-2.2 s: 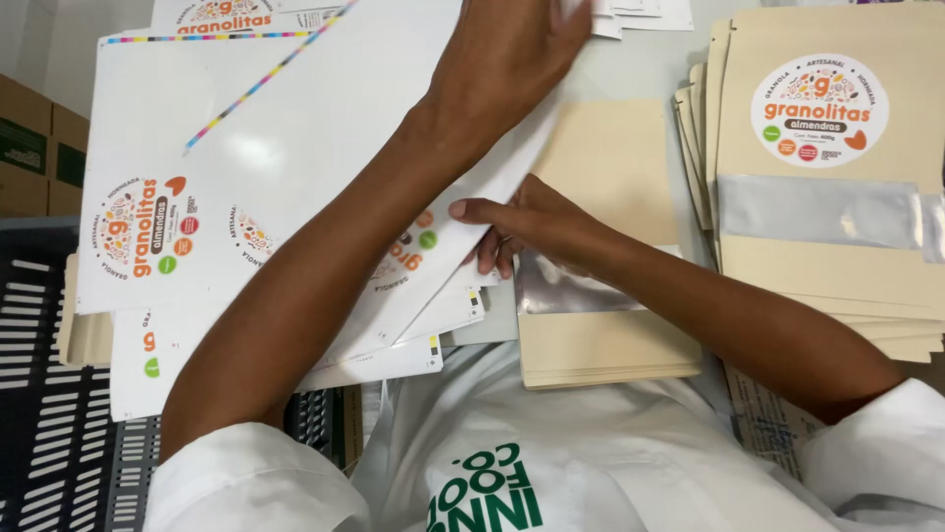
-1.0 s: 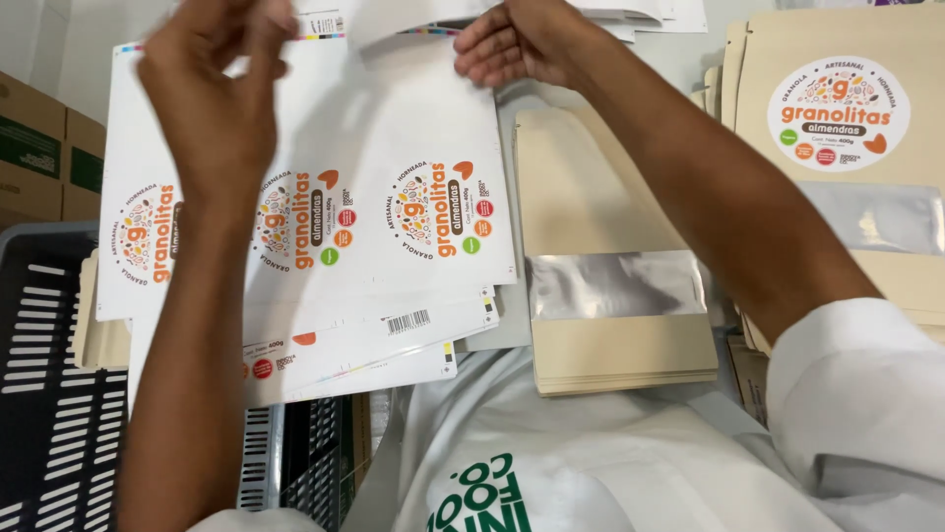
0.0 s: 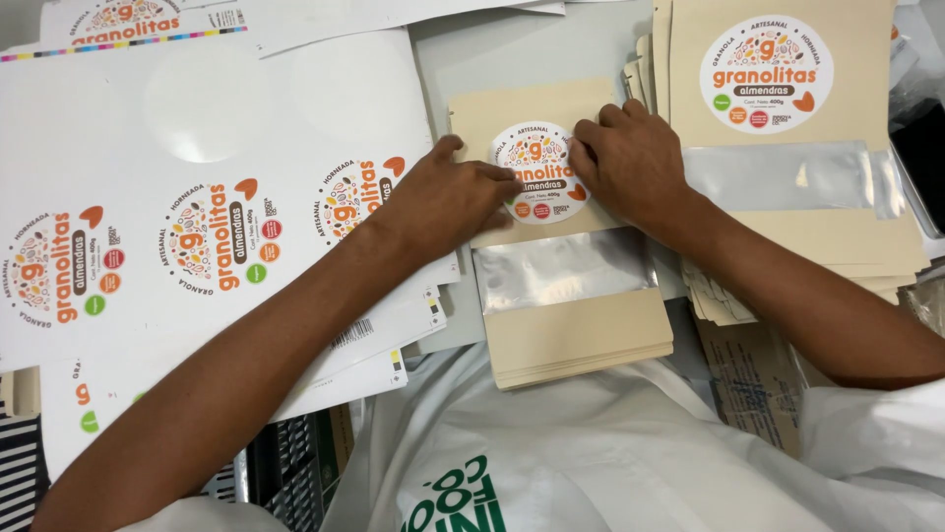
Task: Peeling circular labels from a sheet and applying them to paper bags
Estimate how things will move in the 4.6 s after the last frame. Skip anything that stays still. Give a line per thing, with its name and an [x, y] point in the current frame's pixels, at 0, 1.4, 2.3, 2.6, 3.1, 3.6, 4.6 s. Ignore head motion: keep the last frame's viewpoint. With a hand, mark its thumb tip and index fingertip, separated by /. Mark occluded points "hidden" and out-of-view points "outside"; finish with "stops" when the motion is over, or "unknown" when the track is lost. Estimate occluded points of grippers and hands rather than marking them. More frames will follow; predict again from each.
round granolitas label: [540, 173] [761, 76] [761, 76] [761, 76] [761, 76] [761, 76] hidden
round granolitas label: [365, 204] [365, 204] [275, 156] [399, 89] [550, 168] [538, 172] [739, 29]
kraft bag with silver window: hidden [555, 227] [555, 227] [555, 227] [555, 227] [555, 227] [751, 104]
left hand: [508, 221]/[511, 196] [442, 276]/[414, 273] [186, 122]/[205, 138] [330, 152]/[320, 118] [516, 202]/[516, 180] [509, 210]/[496, 219] [456, 254]/[423, 132]
right hand: [572, 140]/[590, 148] [769, 70]/[779, 57] [452, 233]/[471, 235] [543, 136]/[509, 179] [585, 126]/[608, 141] [568, 133]/[595, 134] [836, 89]/[868, 49]

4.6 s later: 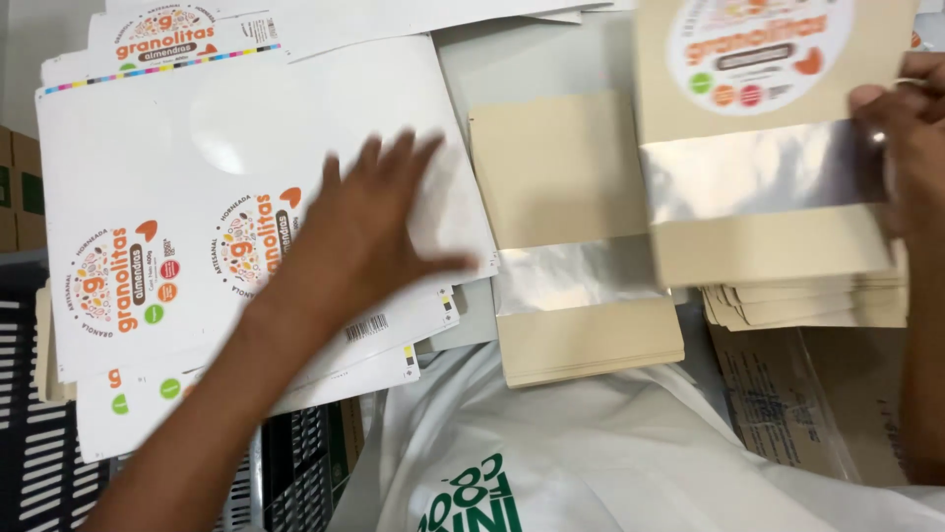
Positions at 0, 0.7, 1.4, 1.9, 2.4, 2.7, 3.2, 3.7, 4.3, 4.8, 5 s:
white label backing sheet: [263, 199] [335, 204] [367, 170] [298, 148] [242, 189] stops
round granolitas label: [759, 44] [766, 79] [766, 79] [766, 79] [766, 79] [766, 79] [766, 79] [766, 79] [766, 79] hidden hidden
round granolitas label: [263, 241] [375, 218] [352, 234] [277, 159] [391, 173] [540, 188] [558, 185] [552, 184] [580, 149] [743, 106] [794, 92]
round granolitas label: [123, 276] [233, 299] [245, 307] [257, 282] [186, 294] [186, 294] [186, 294] [186, 294] [186, 294] [186, 294] [184, 309]
kraft bag with silver window: [771, 118] [787, 136] [787, 136] [787, 136] [787, 136] [787, 136] [787, 136] [787, 136] [787, 136] hidden hidden
kraft bag with silver window: [576, 233] [576, 233] [576, 233] [576, 233] [576, 233] [576, 233] [576, 233] [576, 233] [592, 184] [737, 156] [790, 146]
left hand: [473, 260]/[445, 142] [468, 200]/[452, 175] [405, 280]/[392, 242] [212, 168]/[222, 166] [349, 228]/[325, 172] [478, 240]/[449, 154] [508, 149]/[497, 145] [503, 134]/[506, 99] [532, 75]/[518, 50] [451, 192]/[394, 83] [437, 196]/[395, 161]
right hand: [858, 105]/[891, 66] [451, 228]/[448, 276] [442, 259]/[423, 231] [460, 169]/[464, 178] [490, 101]/[462, 201] [579, 152]/[570, 187] [591, 145]/[611, 166] [575, 153]/[603, 145] [647, 194]/[711, 106] unknown

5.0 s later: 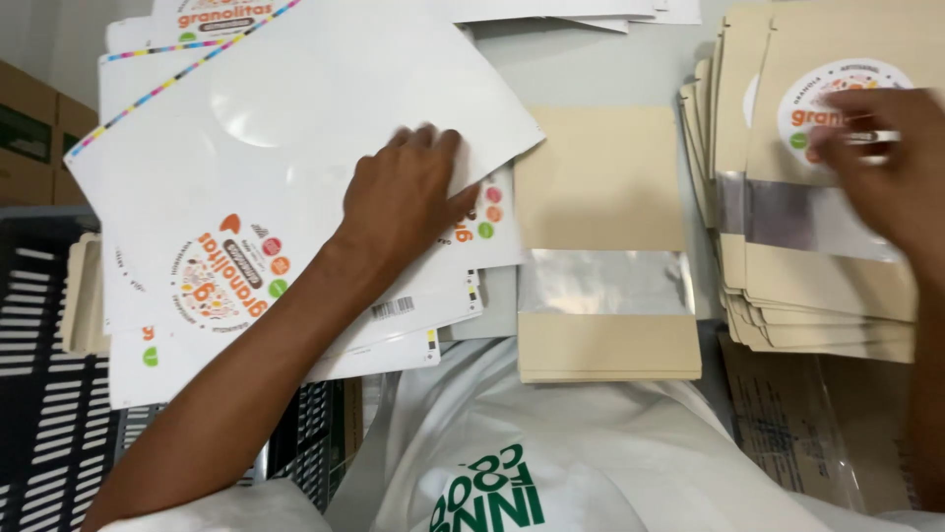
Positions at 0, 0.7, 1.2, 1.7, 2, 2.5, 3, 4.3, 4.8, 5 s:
white label backing sheet: [303, 170] [451, 84] [526, 35] [468, 10] [468, 10] [468, 10] [468, 10] hidden hidden hidden
white label backing sheet: [443, 244] [443, 244] [443, 244] [443, 244] [443, 244] [443, 244] [443, 244] [321, 171] [300, 172] [304, 183]
round granolitas label: [230, 275] [371, 156] [352, 65] [468, 91] [604, 157] [599, 193] [596, 190] [836, 108] stops
round granolitas label: [465, 211] [465, 211] [465, 211] [465, 211] [465, 211] [465, 211] [465, 211] [465, 211] [443, 182] [324, 115]
left hand: [477, 190]/[440, 152] [455, 174]/[411, 156] [307, 53]/[323, 67] [434, 128]/[424, 74] [539, 136]/[504, 106] [548, 157]/[536, 161] [552, 146]/[537, 96] [514, 242]/[510, 235] [428, 190]/[436, 195] [258, 87]/[271, 104]
right hand: [817, 135]/[834, 104] [472, 141]/[464, 170] [497, 66]/[512, 75] [532, 25]/[525, 97] [657, 122]/[648, 142] [647, 166]/[660, 189] [619, 174]/[646, 152] [618, 174]/[587, 191] [495, 215]/[487, 220] [504, 221]/[524, 237]

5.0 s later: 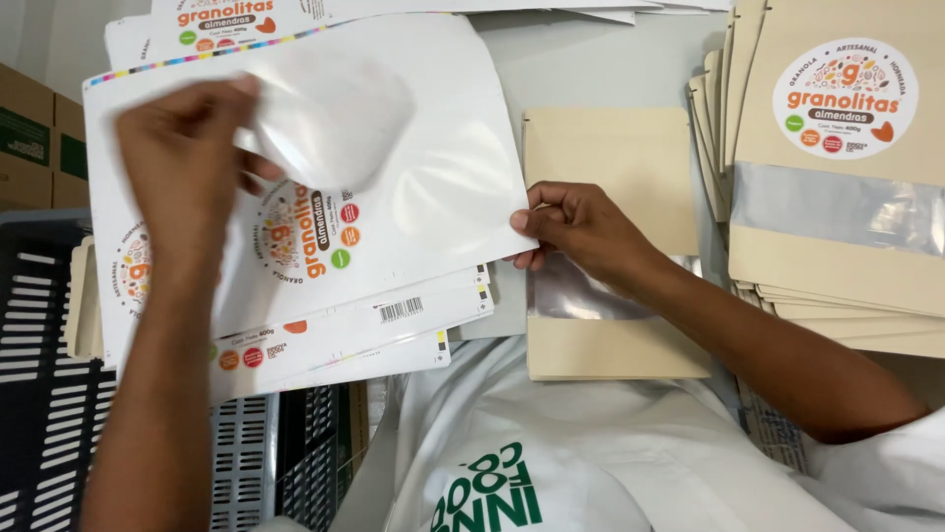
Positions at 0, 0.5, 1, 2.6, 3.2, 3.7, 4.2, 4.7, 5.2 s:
white label backing sheet: [307, 185] [299, 186] [299, 186] [298, 188] [381, 186] [359, 162] [318, 154] stops
round granolitas label: [328, 115] [600, 202] [605, 196] [859, 90] stops
round granolitas label: [307, 226] [307, 226] [307, 226] [315, 222] [396, 219] [299, 154] [418, 123] [614, 200] [608, 192]
round granolitas label: [148, 266] [148, 266] [148, 266] [185, 263] [272, 318] [247, 268] [274, 231] stops
left hand: [259, 88]/[272, 105] [545, 238]/[553, 176] [564, 231]/[563, 206] [492, 232]/[516, 203] [465, 242]/[441, 220] [245, 146]/[268, 150] [341, 164]/[322, 120] [569, 238]/[578, 208] [549, 222]/[552, 229]
right hand: [511, 220]/[531, 236] [633, 156]/[640, 195] [636, 154]/[643, 160] [782, 147]/[806, 111] [474, 207]/[457, 219] [454, 171]/[464, 187] [543, 108]/[517, 226] [647, 161]/[658, 179] [631, 155]/[647, 163]

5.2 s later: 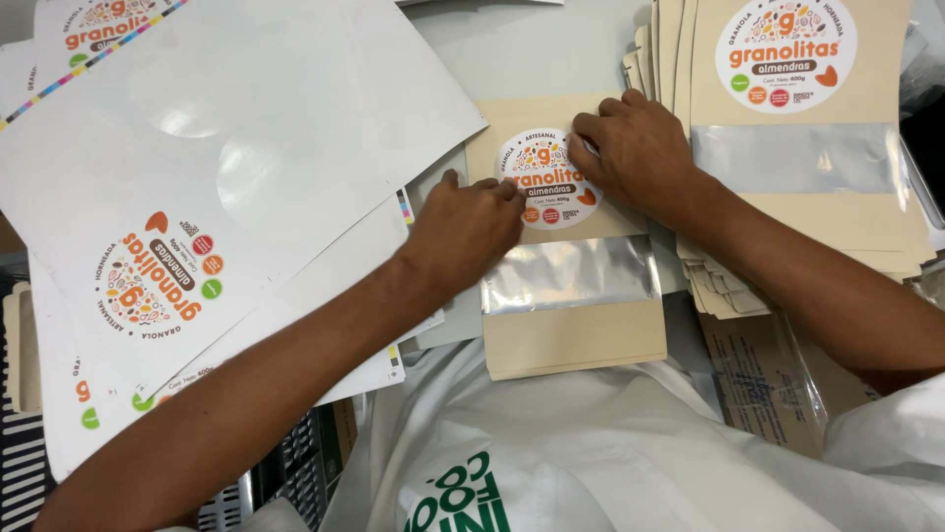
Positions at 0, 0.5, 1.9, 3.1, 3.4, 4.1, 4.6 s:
white label backing sheet: [229, 177] [229, 177] [241, 108] outside outside stops
round granolitas label: [549, 179] [548, 178] [771, 59] stops
round granolitas label: [160, 273] [160, 273] [234, 256] [107, 18] [232, 41] [576, 131] [564, 164]
left hand: [497, 214]/[501, 221] [501, 148]/[481, 111] [390, 81]/[382, 104] [10, 62]/[28, 86] [192, 56]/[211, 53] [509, 194]/[491, 95] [503, 145]/[491, 157]
right hand: [573, 137]/[590, 143] [532, 284]/[519, 208] [448, 223]/[429, 196] [415, 32]/[432, 53] outside/[406, 72] [623, 115]/[648, 99] [627, 151]/[627, 141]

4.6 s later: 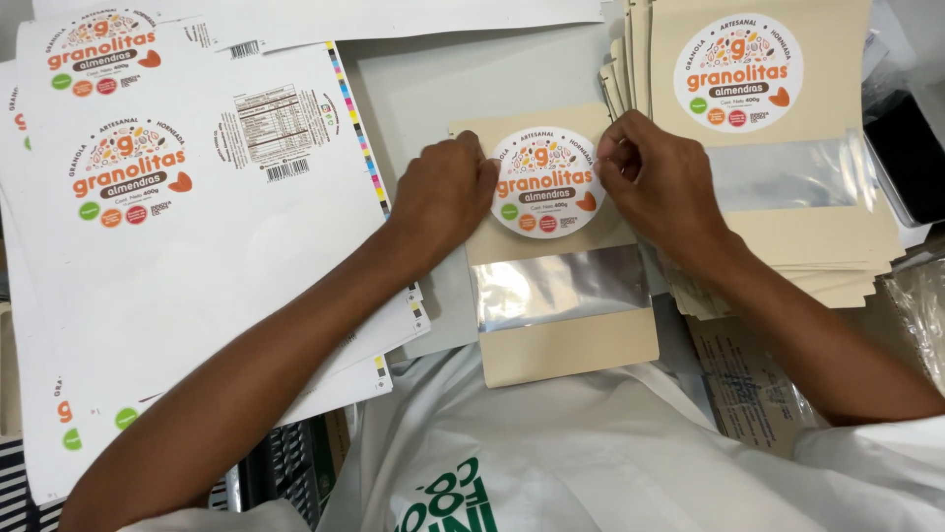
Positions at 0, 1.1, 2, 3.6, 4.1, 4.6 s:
round granolitas label: [545, 182] [543, 202] [764, 84] [587, 165] hidden hidden
kraft bag with silver window: [554, 245] [554, 245] [774, 136] [645, 172] outside outside
stack of labeled kraft bags: [758, 152] [758, 152] [767, 152] [611, 164] outside outside
left hand: [487, 162]/[476, 173] [528, 177]/[481, 127] [726, 98]/[611, 84] [562, 138]/outside [209, 108]/[94, 15] outside
right hand: [607, 166]/[607, 156] [527, 304]/[506, 246] [882, 60]/[872, 95] unknown

